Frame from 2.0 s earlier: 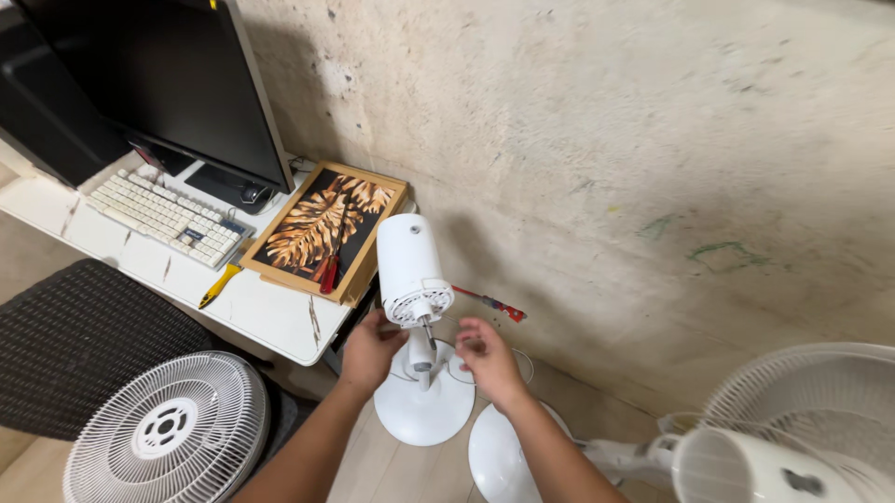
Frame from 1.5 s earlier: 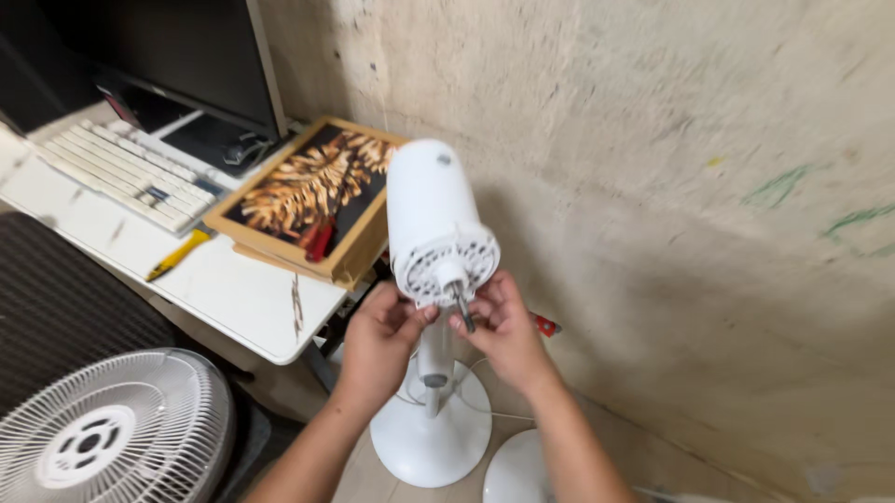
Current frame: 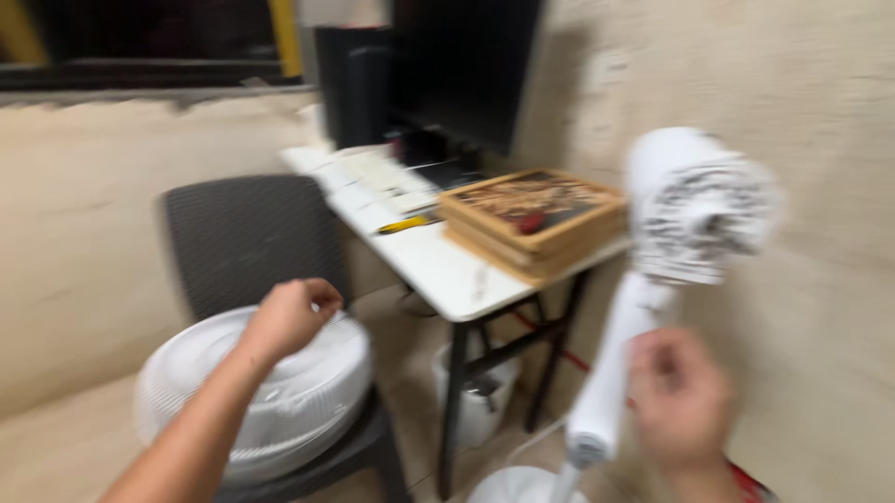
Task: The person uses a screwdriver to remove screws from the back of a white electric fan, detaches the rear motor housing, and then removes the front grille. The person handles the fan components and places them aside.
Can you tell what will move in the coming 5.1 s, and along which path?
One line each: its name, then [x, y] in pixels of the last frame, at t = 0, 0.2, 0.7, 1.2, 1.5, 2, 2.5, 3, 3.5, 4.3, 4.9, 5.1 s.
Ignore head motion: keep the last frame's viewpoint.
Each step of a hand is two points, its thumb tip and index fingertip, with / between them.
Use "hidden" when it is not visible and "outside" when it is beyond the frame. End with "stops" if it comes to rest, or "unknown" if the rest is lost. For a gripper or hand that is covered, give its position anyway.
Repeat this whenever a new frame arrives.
red-handled screwdriver: [540, 215] [540, 215] [540, 215] [526, 258] [512, 300] outside [893, 337] [880, 325] outside outside outside outside
white stand fan without grille: [695, 210] [695, 210] [695, 210] [695, 210] [695, 210] [695, 210] [711, 238] [717, 231] [713, 234] [721, 232] [714, 236] [705, 250]
left hand: [333, 305]/[332, 303] [238, 350]/[252, 342] [376, 234]/[384, 222] [535, 232]/[531, 235] [523, 314]/[490, 332] [706, 310]/[707, 185] [726, 309]/[750, 166] [730, 298]/[750, 172] [732, 304]/[751, 175] [733, 303]/[756, 177] [754, 321]/[796, 182] [771, 261]/[824, 211]
right hand: [635, 345]/[634, 352] [448, 420]/[452, 420] [447, 381]/[454, 381] [550, 388]/[556, 391] [606, 323]/[590, 297] outside outside outside outside outside outside outside

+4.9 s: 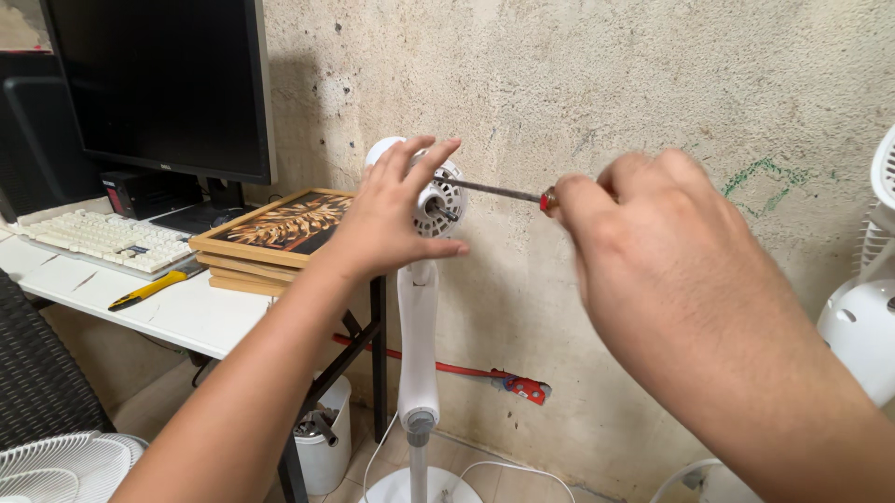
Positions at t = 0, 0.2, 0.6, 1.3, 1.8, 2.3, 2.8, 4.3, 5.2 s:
red-handled screwdriver: [529, 197] [522, 191] [514, 204] [510, 192] [500, 207] [497, 212] [499, 203] [497, 201] [565, 235]
white stand fan without grille: [428, 196] [422, 207] [416, 211] [423, 212] [420, 216] [421, 212] [420, 213] [419, 198] [419, 198]
left hand: [461, 250]/[451, 144] [449, 202]/[466, 160] [457, 196]/[468, 184] [446, 194]/[460, 182] [446, 198]/[450, 189] [442, 198]/[447, 185] [439, 189]/[456, 183] [437, 182]/[472, 155] [420, 222]/[398, 202]
right hand: [583, 240]/[568, 205] [603, 227]/[554, 189] [550, 214]/[584, 203] [529, 228]/[562, 150] [518, 243]/[554, 222] [521, 235]/[557, 238] [514, 232]/[526, 195] [500, 230]/[523, 188] [621, 298]/[629, 261]

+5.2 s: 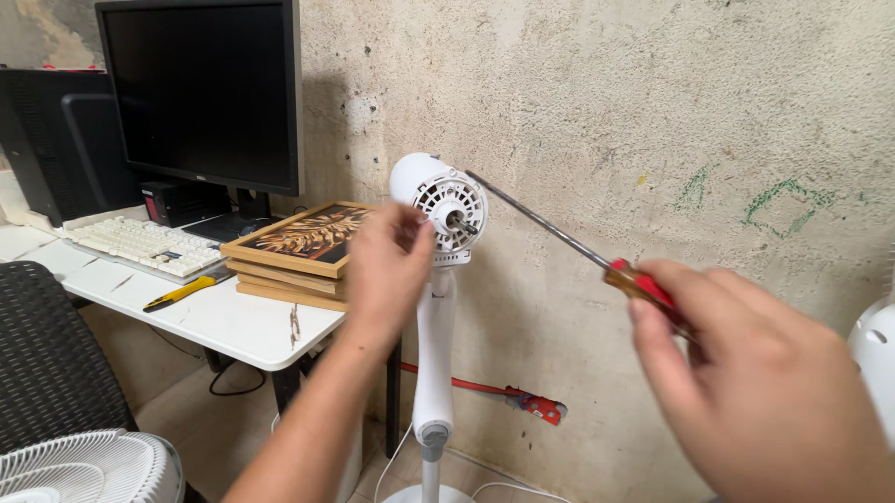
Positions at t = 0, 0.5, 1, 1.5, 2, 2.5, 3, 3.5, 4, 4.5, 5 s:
red-handled screwdriver: [585, 251] [575, 288] [559, 271] [553, 252] [560, 255] [584, 251] [542, 239] [537, 236] [529, 215] [542, 213] [531, 219]
left hand: [443, 237]/[422, 217] [476, 261]/[437, 156] [468, 272]/[457, 158] [466, 264]/[458, 164] [469, 261]/[454, 160] [468, 266]/[441, 155] [467, 265]/[430, 165] stops
right hand: [639, 314]/[648, 278] [621, 326]/[633, 309] [596, 300]/[604, 294] [615, 306]/[583, 266] [581, 271]/[606, 267] [614, 262]/[621, 258] [565, 267]/[573, 261] [566, 263]/[573, 257] [547, 242]/[572, 238] [587, 226]/[597, 215] [566, 242]/[598, 242]

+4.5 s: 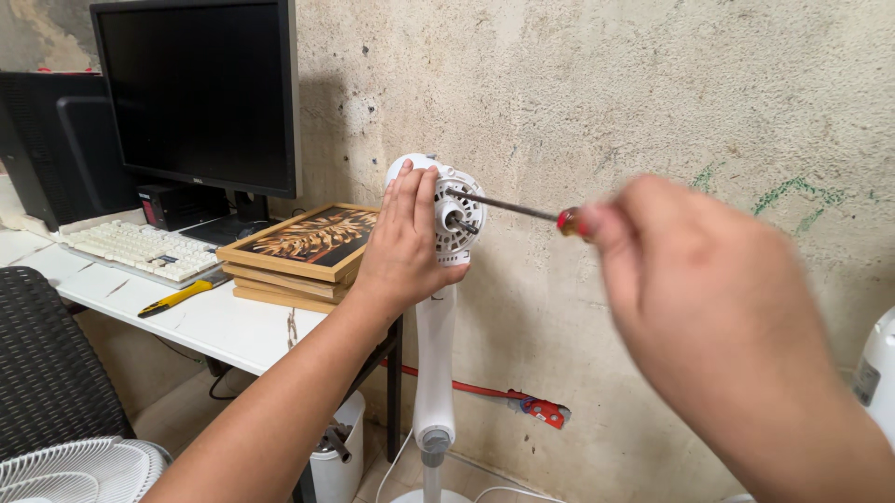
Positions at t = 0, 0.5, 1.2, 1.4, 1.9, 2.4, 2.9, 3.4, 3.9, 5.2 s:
red-handled screwdriver: [545, 217] [534, 222] [530, 234] [539, 235] [527, 233] [536, 235] [527, 244] [526, 245] [526, 241] [607, 202]
white stand fan without grille: [446, 210] [446, 209] [442, 212] [425, 202] stops
left hand: [463, 266]/[430, 168] [464, 267]/[430, 168] [477, 269]/[453, 168] [523, 250]/[521, 210] [508, 227]/[513, 199] [505, 229]/[521, 199] [500, 235]/[514, 200] [497, 242]/[512, 211] [465, 264]/[430, 140] [379, 158]/[375, 179]
right hand: [591, 230]/[601, 219] [570, 247]/[602, 247] [564, 268]/[601, 266] [576, 268]/[630, 283] [568, 298]/[605, 236] [598, 314]/[584, 243] [579, 325]/[586, 263] [561, 314]/[592, 266] [564, 299]/[561, 253] [644, 268]/[631, 255]

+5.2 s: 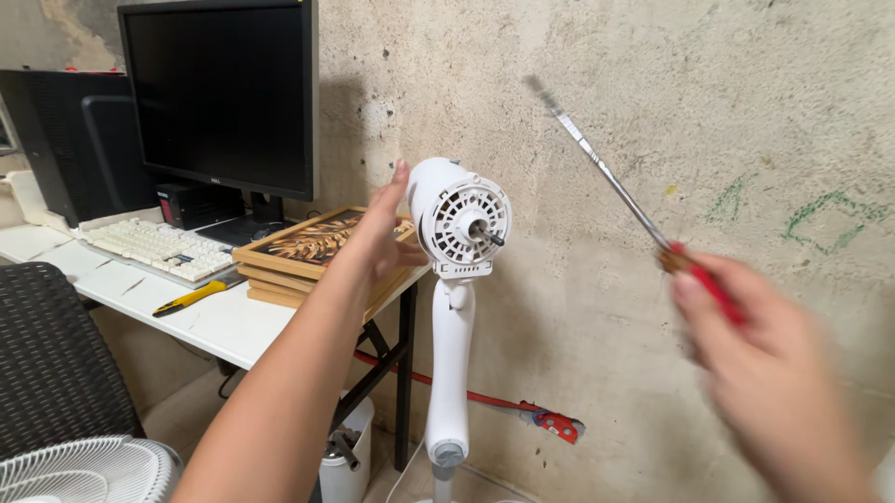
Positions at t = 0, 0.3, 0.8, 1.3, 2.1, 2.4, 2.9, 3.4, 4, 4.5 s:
red-handled screwdriver: [636, 212] [587, 161] [510, 162] [505, 162] [500, 156] [511, 168] [496, 156] [512, 153] [528, 166] [506, 136]
white stand fan without grille: [461, 218] [466, 217] [457, 219] [452, 213] [450, 210] [445, 215] [444, 208] [452, 211] [449, 217] [438, 179]
left hand: [403, 163]/[397, 183] [427, 160]/[463, 181] [421, 165]/[451, 185] [420, 161]/[454, 185] [410, 162]/[444, 172] [408, 165]/[432, 176] [414, 163]/[399, 160] [412, 178]/[441, 174] [398, 186]/[420, 175] [409, 153]/[436, 166]
right hand: [675, 281]/[660, 267] [529, 225]/[554, 219] [480, 216]/[487, 195] [486, 232]/[492, 204] [479, 238]/[495, 185] [485, 223]/[487, 193] [488, 183]/[470, 170] [498, 177]/[488, 160] [514, 180]/[499, 185] [483, 207]/[488, 193]

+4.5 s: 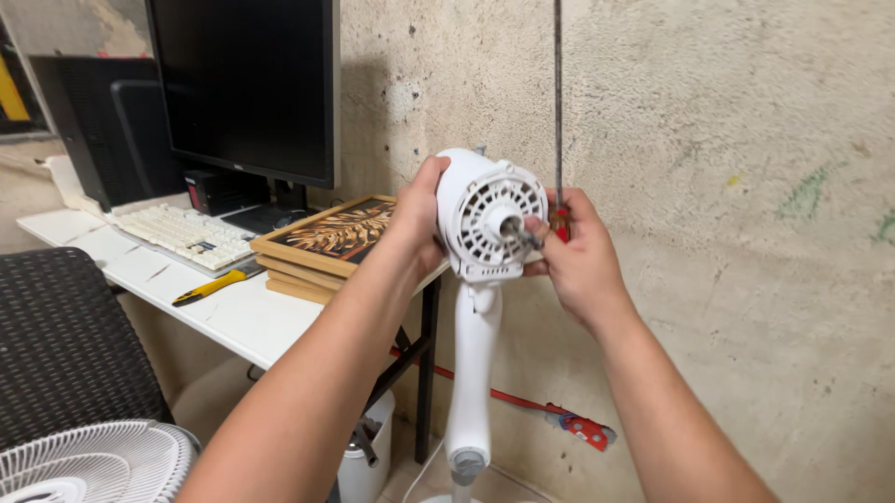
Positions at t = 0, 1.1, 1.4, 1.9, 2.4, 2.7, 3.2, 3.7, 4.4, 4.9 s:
red-handled screwdriver: [558, 140] [567, 222] [570, 198] [549, 219] [567, 186] [568, 182] [567, 179] [572, 178] [580, 192] [584, 195]
white stand fan without grille: [491, 212] [463, 196] [484, 175] [488, 226] [505, 205] [510, 204] [506, 204] [514, 206] [504, 218] [505, 220]
left hand: [444, 157]/[473, 170] [489, 164]/[412, 161] [503, 111]/[461, 106] [433, 231]/[537, 214] [447, 215]/[536, 206] [451, 225]/[538, 201] [445, 222]/[535, 201] [456, 227]/[545, 204] [503, 186]/[516, 221] [502, 179]/[511, 219]
right hand: [528, 221]/[533, 205] [548, 275]/[545, 263] [539, 251]/[551, 231] [468, 246]/[555, 241] [479, 200]/[559, 213] [479, 201]/[564, 209] [482, 200]/[560, 205] [485, 199]/[564, 205] [487, 216]/[569, 224] [492, 222]/[573, 227]

